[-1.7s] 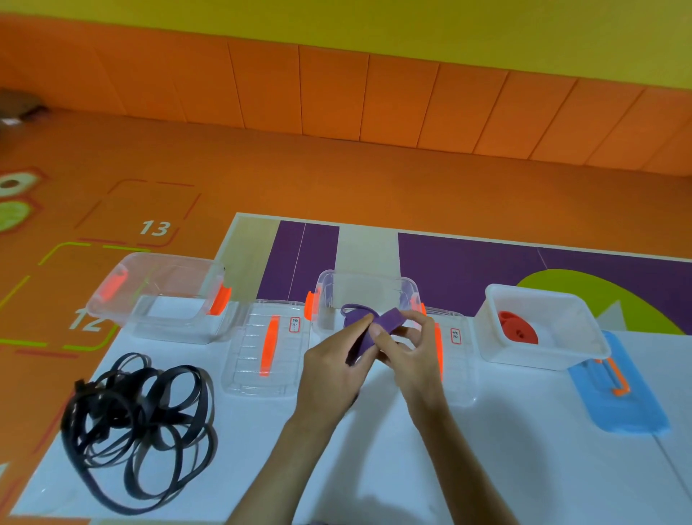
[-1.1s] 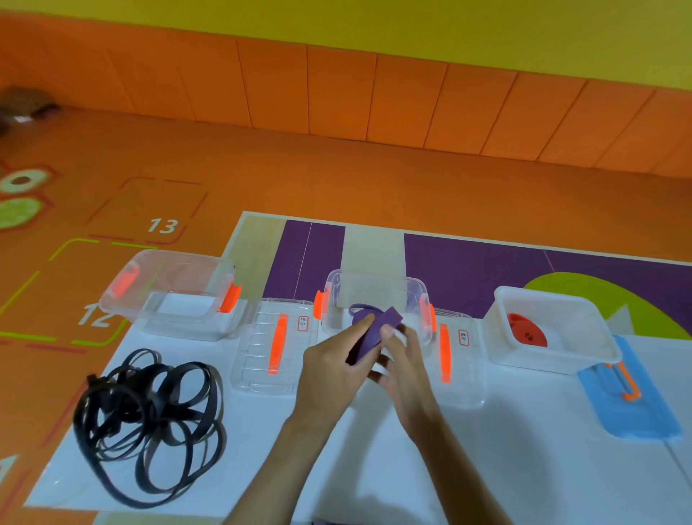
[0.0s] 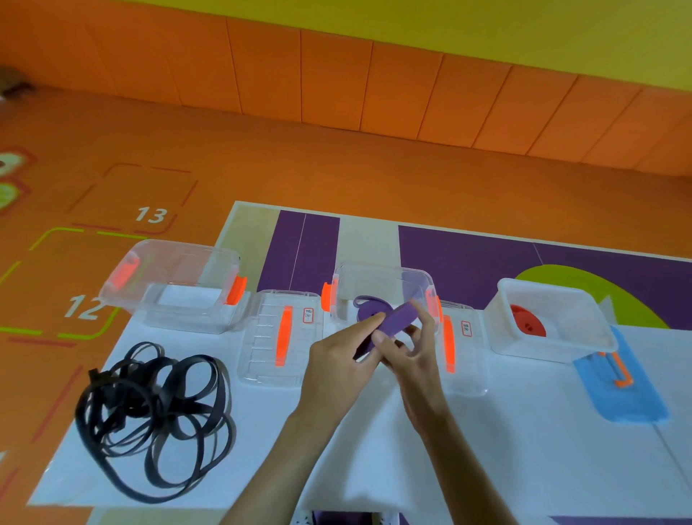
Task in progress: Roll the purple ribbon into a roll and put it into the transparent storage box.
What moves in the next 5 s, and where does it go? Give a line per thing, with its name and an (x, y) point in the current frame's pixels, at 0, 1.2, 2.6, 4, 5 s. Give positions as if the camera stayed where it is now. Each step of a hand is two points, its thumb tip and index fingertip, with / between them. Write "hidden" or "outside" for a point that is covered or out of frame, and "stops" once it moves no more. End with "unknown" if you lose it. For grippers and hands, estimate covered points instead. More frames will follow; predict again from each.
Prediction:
purple ribbon: (389, 323) (357, 325) (407, 301) (378, 307) (375, 308)
left hand: (382, 341)/(376, 313) (355, 339)/(347, 314) (383, 289)/(380, 277) (361, 305)/(363, 297) (245, 370)/(246, 359)
right hand: (375, 334)/(401, 302) (359, 320)/(383, 303) (419, 302)/(419, 303) (388, 312)/(394, 316) (309, 346)/(304, 338)

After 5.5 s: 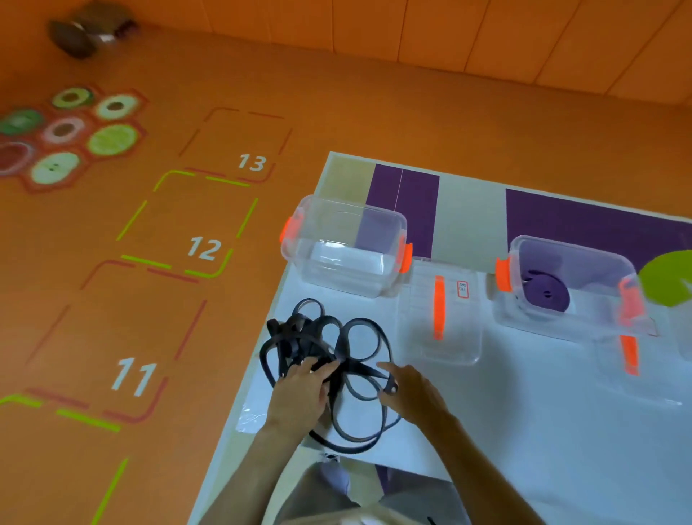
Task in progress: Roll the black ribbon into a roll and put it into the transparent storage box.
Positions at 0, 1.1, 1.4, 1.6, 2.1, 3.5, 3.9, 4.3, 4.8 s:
black ribbon: (328, 366) (336, 363) (336, 353) (336, 362) (334, 360) (325, 358) (329, 344) (337, 355) (342, 359)
left hand: (324, 380)/(336, 357) (328, 352)/(332, 331) (356, 366)/(339, 305) (368, 364)/(359, 317) (333, 342)/(355, 328) (260, 328)/(270, 324) (268, 293)/(280, 283) (305, 322)/(306, 309) (307, 322)/(304, 318)
right hand: (380, 395)/(379, 366) (398, 313)/(380, 309) (386, 305)/(379, 285) (386, 298)/(386, 272) (337, 375)/(364, 305) (370, 381)/(376, 353) (373, 356)/(371, 342) (356, 322)/(355, 311) (384, 303)/(385, 290)

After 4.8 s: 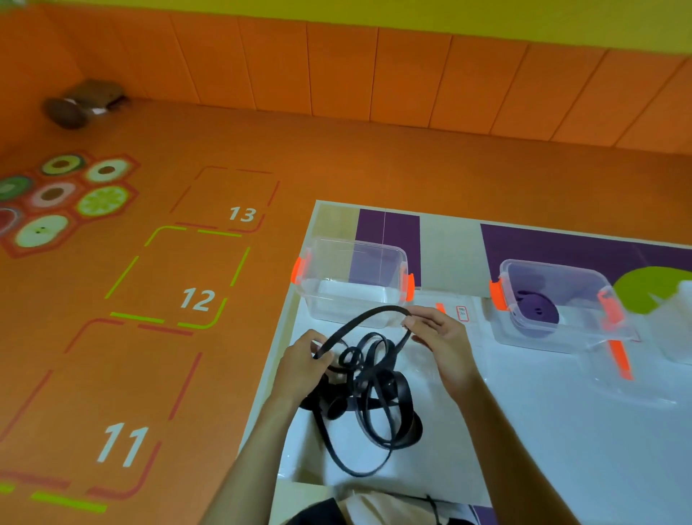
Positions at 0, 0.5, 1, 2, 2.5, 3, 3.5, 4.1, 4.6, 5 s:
left hand: (331, 351)/(329, 347) (385, 323)/(370, 280) (387, 269)/(397, 263) (374, 284)/(376, 272) (371, 294)/(364, 282) (385, 296)/(371, 281) (385, 300)/(377, 289) (375, 298)/(373, 288) (380, 306)/(363, 299) (371, 298)/(366, 283)
right hand: (406, 322)/(405, 311) (385, 305)/(382, 284) (379, 249)/(385, 243) (380, 268)/(392, 267) (366, 284)/(369, 291) (389, 273)/(378, 298) (379, 288)/(389, 282) (370, 294)/(398, 275) (384, 303)/(382, 287) (389, 289)/(383, 280)

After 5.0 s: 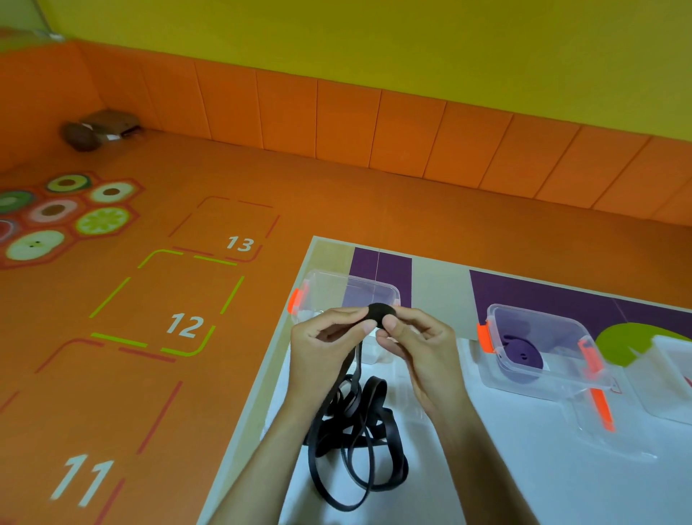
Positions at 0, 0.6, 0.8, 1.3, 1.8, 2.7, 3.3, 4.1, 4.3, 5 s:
black ribbon: (357, 415) (359, 412) (358, 412) (359, 412) (353, 414) (357, 411) (352, 402) stops
left hand: (369, 326)/(366, 312) (372, 321)/(369, 308) (366, 323)/(366, 308) (371, 322)/(368, 307) (375, 328)/(372, 311) (369, 304)/(368, 289) (369, 280)/(364, 259) (367, 308)/(354, 286) (374, 309)/(363, 291) (366, 309)/(365, 290)
right hand: (386, 319)/(381, 311) (381, 317)/(379, 310) (380, 316)/(375, 309) (389, 315)/(386, 312) (389, 321)/(384, 317) (387, 304)/(381, 297) (389, 275)/(385, 273) (386, 305)/(381, 294) (392, 305)/(388, 299) (382, 301)/(376, 306)

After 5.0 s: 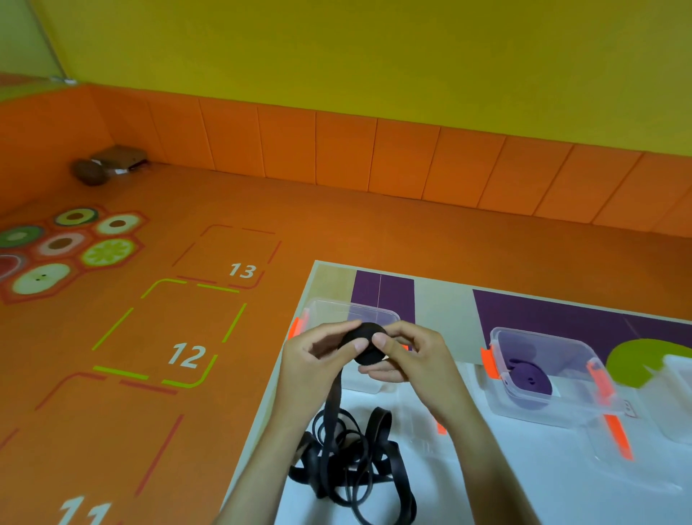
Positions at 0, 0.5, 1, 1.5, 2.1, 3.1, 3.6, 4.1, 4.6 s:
left hand: (362, 344)/(360, 325) (359, 333)/(354, 317) (365, 335)/(366, 329) (376, 348)/(376, 349) (376, 341)/(370, 324) (365, 351)/(363, 336) (373, 352)/(372, 340) (382, 357)/(382, 342) (362, 344)/(360, 321)
right hand: (378, 336)/(372, 341) (392, 325)/(389, 319) (393, 329)/(396, 335) (390, 358)/(391, 354) (391, 357)/(391, 345) (383, 360)/(383, 352) (387, 361)/(383, 346) (391, 355)/(389, 359) (395, 333)/(388, 326)

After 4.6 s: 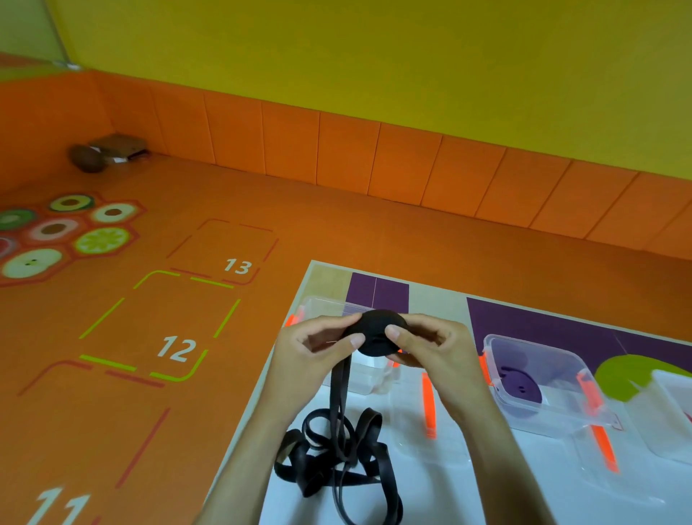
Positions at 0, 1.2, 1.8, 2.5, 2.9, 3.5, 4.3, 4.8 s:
left hand: (359, 339)/(358, 316) (338, 337)/(343, 316) (345, 352)/(349, 347) (353, 324)/(354, 318) (353, 316)/(357, 311) (360, 307)/(365, 296) (373, 295)/(374, 289) (362, 287)/(366, 278)
right hand: (393, 329)/(386, 322) (370, 347)/(370, 335) (354, 361)/(354, 353) (374, 333)/(372, 318) (384, 325)/(379, 312) (384, 320)/(380, 312) (395, 307)/(392, 296) (398, 299)/(390, 290)

